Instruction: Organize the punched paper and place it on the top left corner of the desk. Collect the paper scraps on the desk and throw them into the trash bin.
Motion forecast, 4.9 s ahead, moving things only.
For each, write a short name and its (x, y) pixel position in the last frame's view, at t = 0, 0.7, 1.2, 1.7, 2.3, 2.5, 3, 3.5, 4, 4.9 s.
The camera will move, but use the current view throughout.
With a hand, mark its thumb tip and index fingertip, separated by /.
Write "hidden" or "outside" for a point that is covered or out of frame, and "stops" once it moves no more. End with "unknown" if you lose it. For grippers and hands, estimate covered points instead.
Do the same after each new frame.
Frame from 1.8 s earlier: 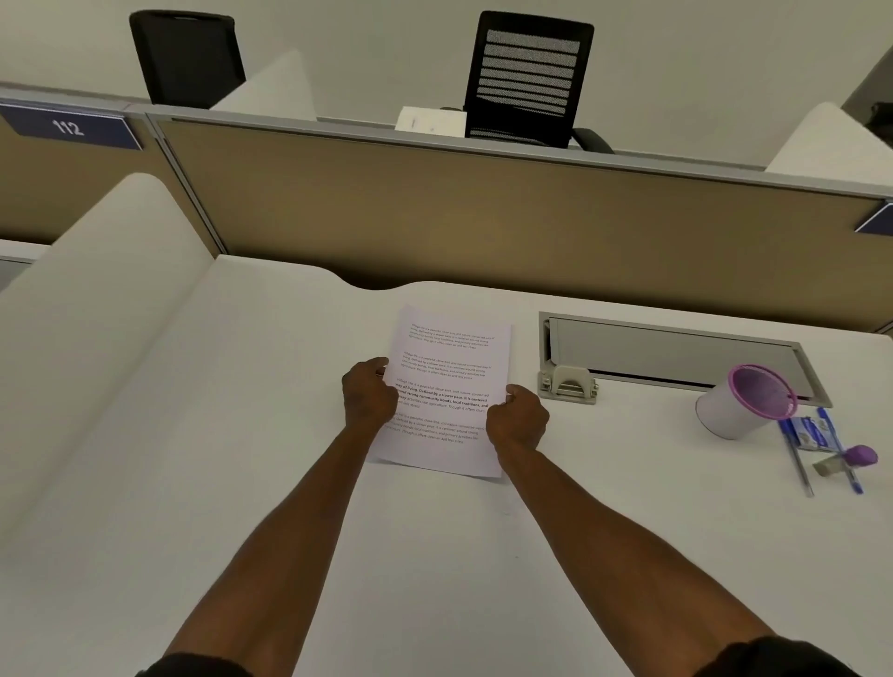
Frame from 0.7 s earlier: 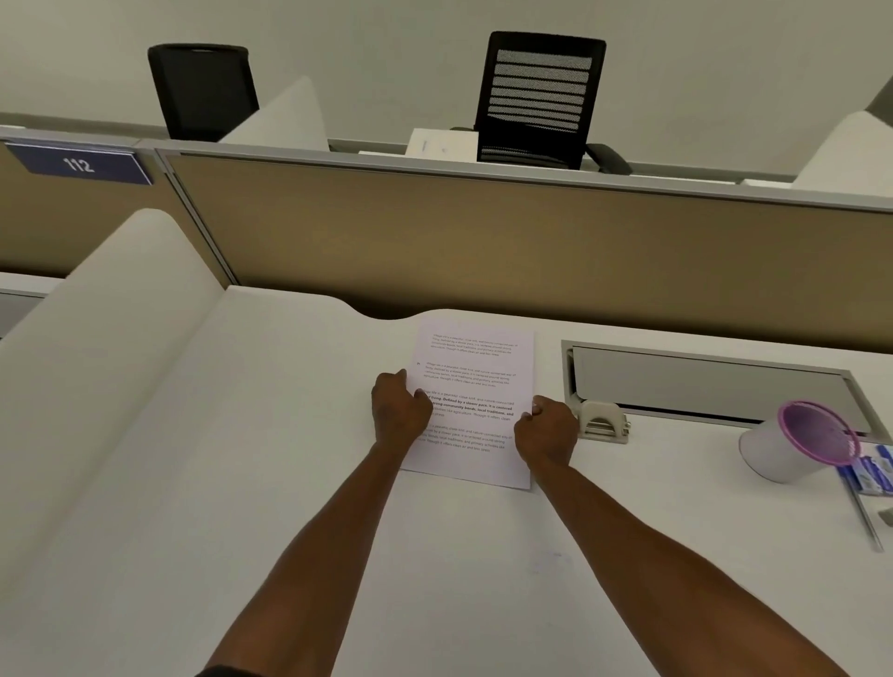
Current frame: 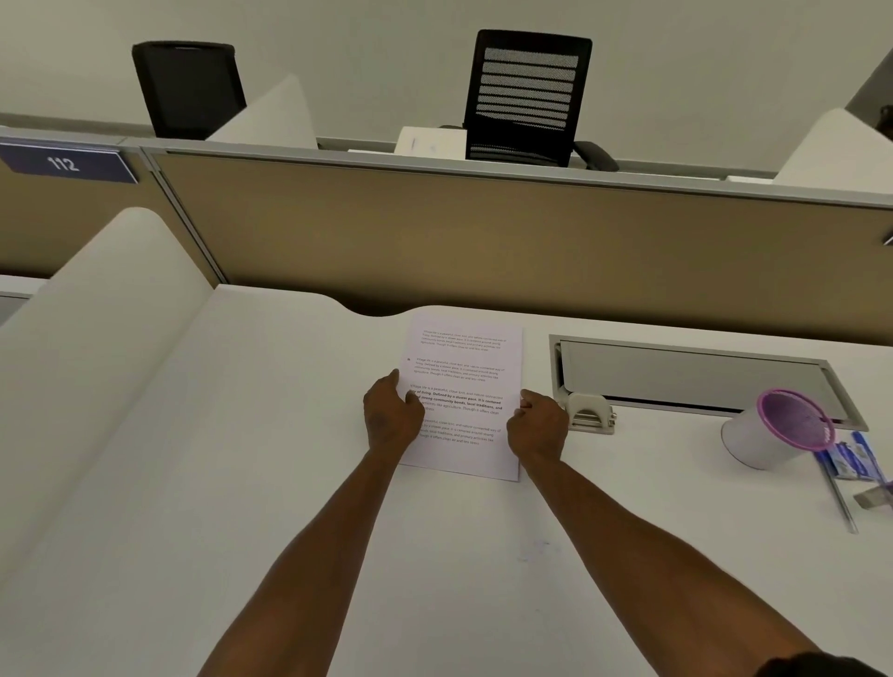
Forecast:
tiny paper scraps: (539, 550) (539, 550) (539, 550) (539, 550) (539, 550) (539, 550) (539, 550) (527, 588) (530, 597) (536, 615)
left hand: (413, 392)/(392, 372) (410, 416)/(389, 394) (480, 567)/(462, 516) (466, 604)/(446, 544) stops
right hand: (529, 419)/(521, 416) (577, 445)/(570, 433) (565, 582)/(578, 533) (535, 582)/(538, 528) (511, 621)/(510, 561) (485, 587)/(477, 542) (534, 577)/(540, 544) (515, 628)/(539, 579) (528, 632)/(521, 615) (633, 628)/(623, 601)

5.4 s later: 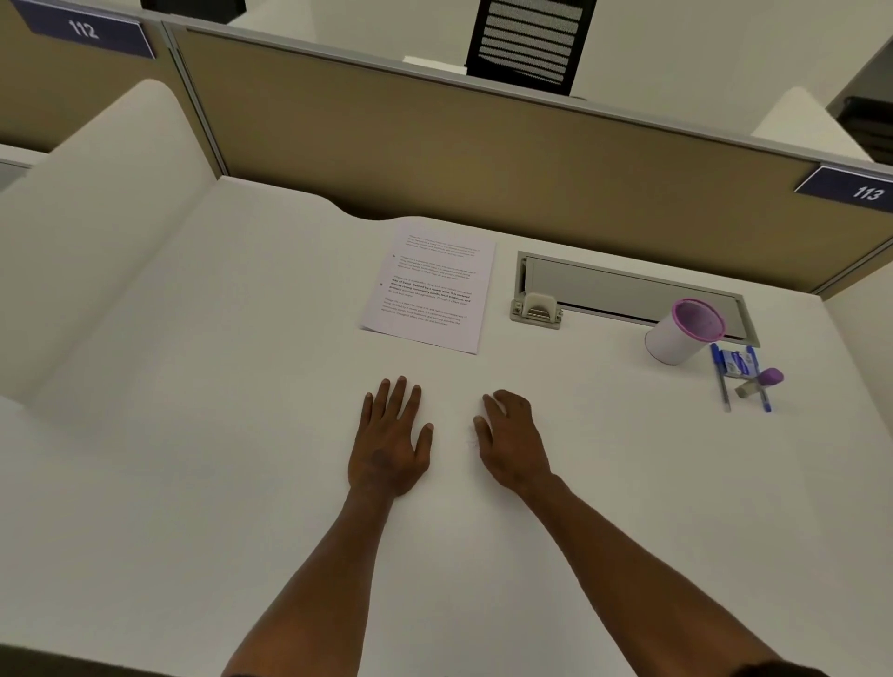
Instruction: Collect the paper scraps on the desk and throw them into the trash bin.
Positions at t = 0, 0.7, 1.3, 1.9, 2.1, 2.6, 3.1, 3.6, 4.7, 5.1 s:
tiny paper scraps: hidden hidden (545, 400) (728, 304) (702, 318) hidden hidden hidden hidden hidden
right hand: (482, 417)/(489, 398) (490, 448)/(481, 451) (545, 408)/(546, 399) (734, 305)/(737, 311) (713, 312)/(705, 311) (692, 309)/(701, 309) (691, 292)/(681, 289) (493, 392)/(487, 378) (483, 445)/(492, 410) (524, 457)/(515, 430)

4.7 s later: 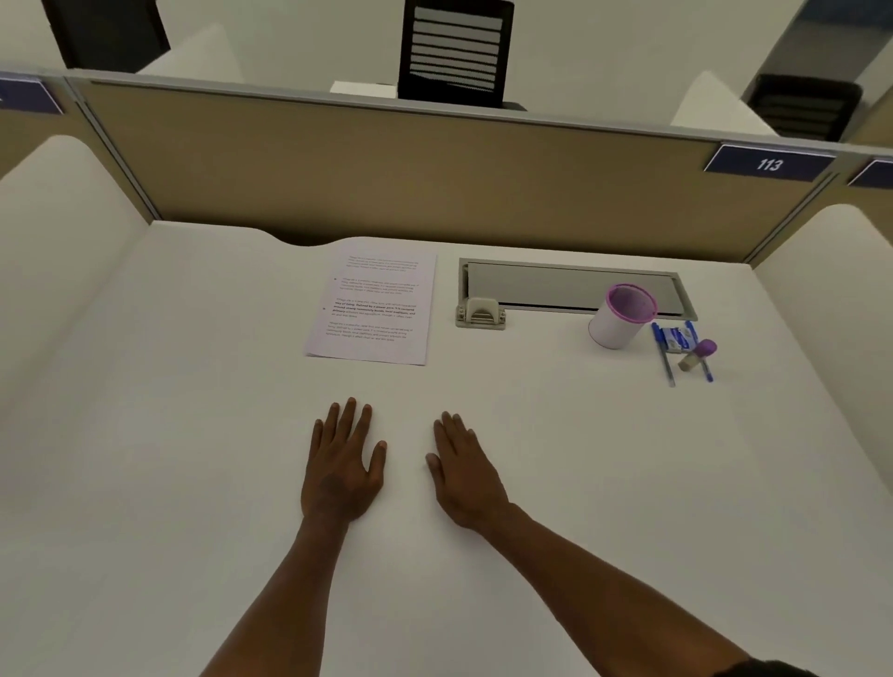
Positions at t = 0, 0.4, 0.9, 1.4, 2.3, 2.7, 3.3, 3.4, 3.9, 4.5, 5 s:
tiny paper scraps: (436, 460) (436, 460) hidden hidden hidden hidden hidden hidden (482, 405) (643, 279) (623, 298)
right hand: (434, 454)/(440, 418) (477, 459)/(467, 434) (439, 473)/(426, 452) (457, 465)/(438, 448) (445, 458)/(432, 446) (439, 470)/(427, 467) (438, 464)/(430, 470) (441, 467)/(428, 467) (481, 412)/(482, 404) (645, 282)/(643, 279) (624, 290)/(626, 288)

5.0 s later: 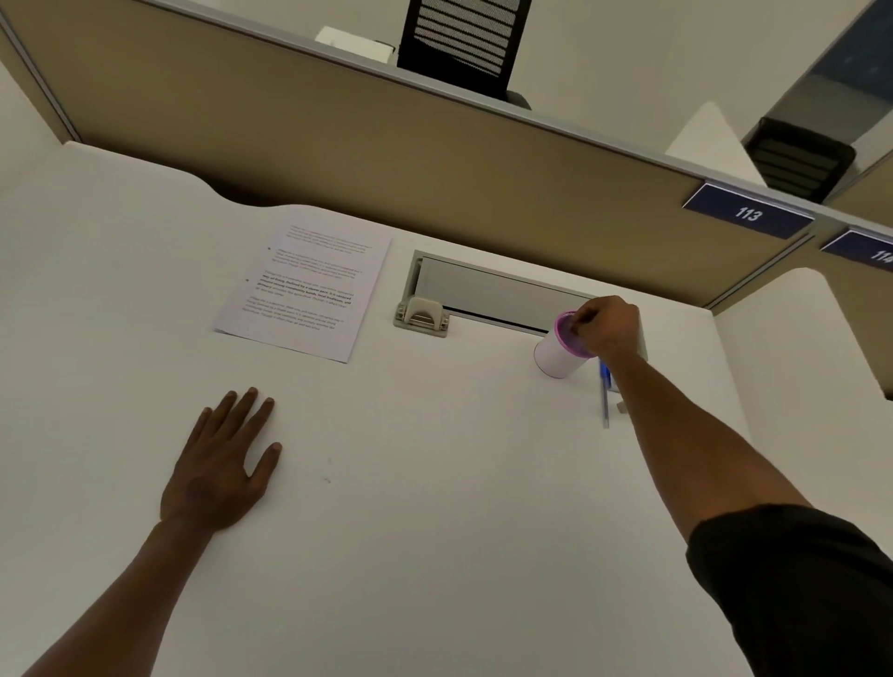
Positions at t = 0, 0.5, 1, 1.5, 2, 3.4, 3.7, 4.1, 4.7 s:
left hand: (270, 448)/(263, 400) (272, 447)/(262, 399) (270, 447)/(273, 409) (286, 487)/(284, 444) (295, 497)/(302, 472) (293, 509)/(281, 461) (293, 511)/(282, 462) (289, 483)/(278, 440) (291, 471)/(275, 432)
right hand: (575, 320)/(578, 318) (577, 321)/(580, 319) (425, 416)/(420, 412) (342, 482)/(323, 464) (338, 476)/(332, 465) (334, 475)/(332, 476) (357, 454)/(346, 460) (546, 353)/(544, 354) (578, 329)/(582, 326)

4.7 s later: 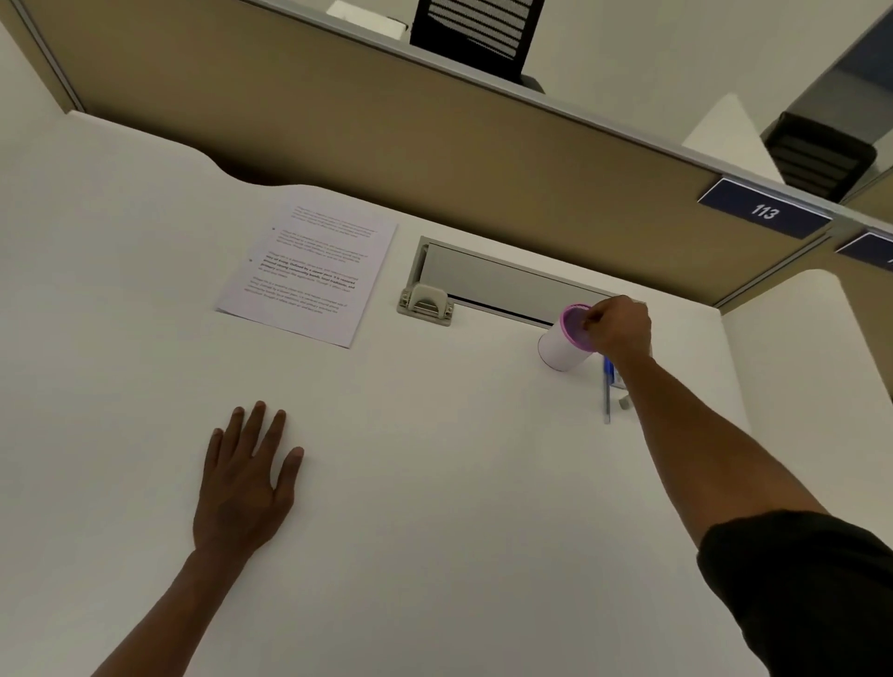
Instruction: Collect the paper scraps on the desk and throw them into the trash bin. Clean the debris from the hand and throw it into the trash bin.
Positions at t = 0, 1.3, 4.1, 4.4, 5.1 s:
left hand: (290, 453)/(275, 414) (82, 576)/(63, 531) unknown
right hand: (584, 323)/(589, 320) (324, 470)/(335, 427) unknown

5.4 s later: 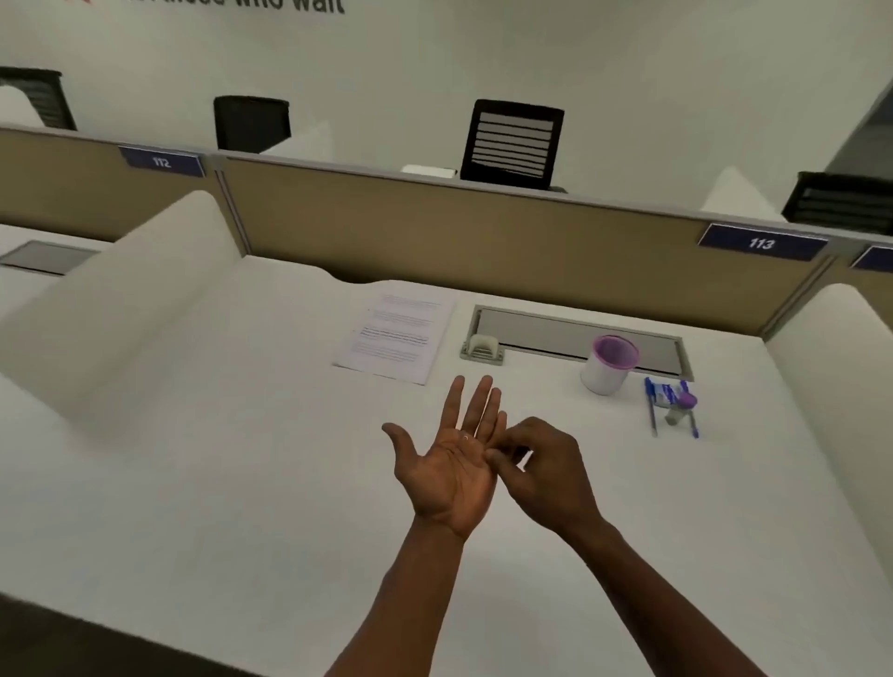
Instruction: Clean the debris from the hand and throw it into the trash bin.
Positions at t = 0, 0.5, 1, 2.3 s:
left hand: (405, 407)/(474, 383) (475, 330)/(536, 327) (560, 307)/(601, 310) (569, 296)/(588, 310)
right hand: (488, 453)/(488, 450) (525, 367)/(528, 366) (589, 351)/(589, 356) (607, 344)/(620, 346)

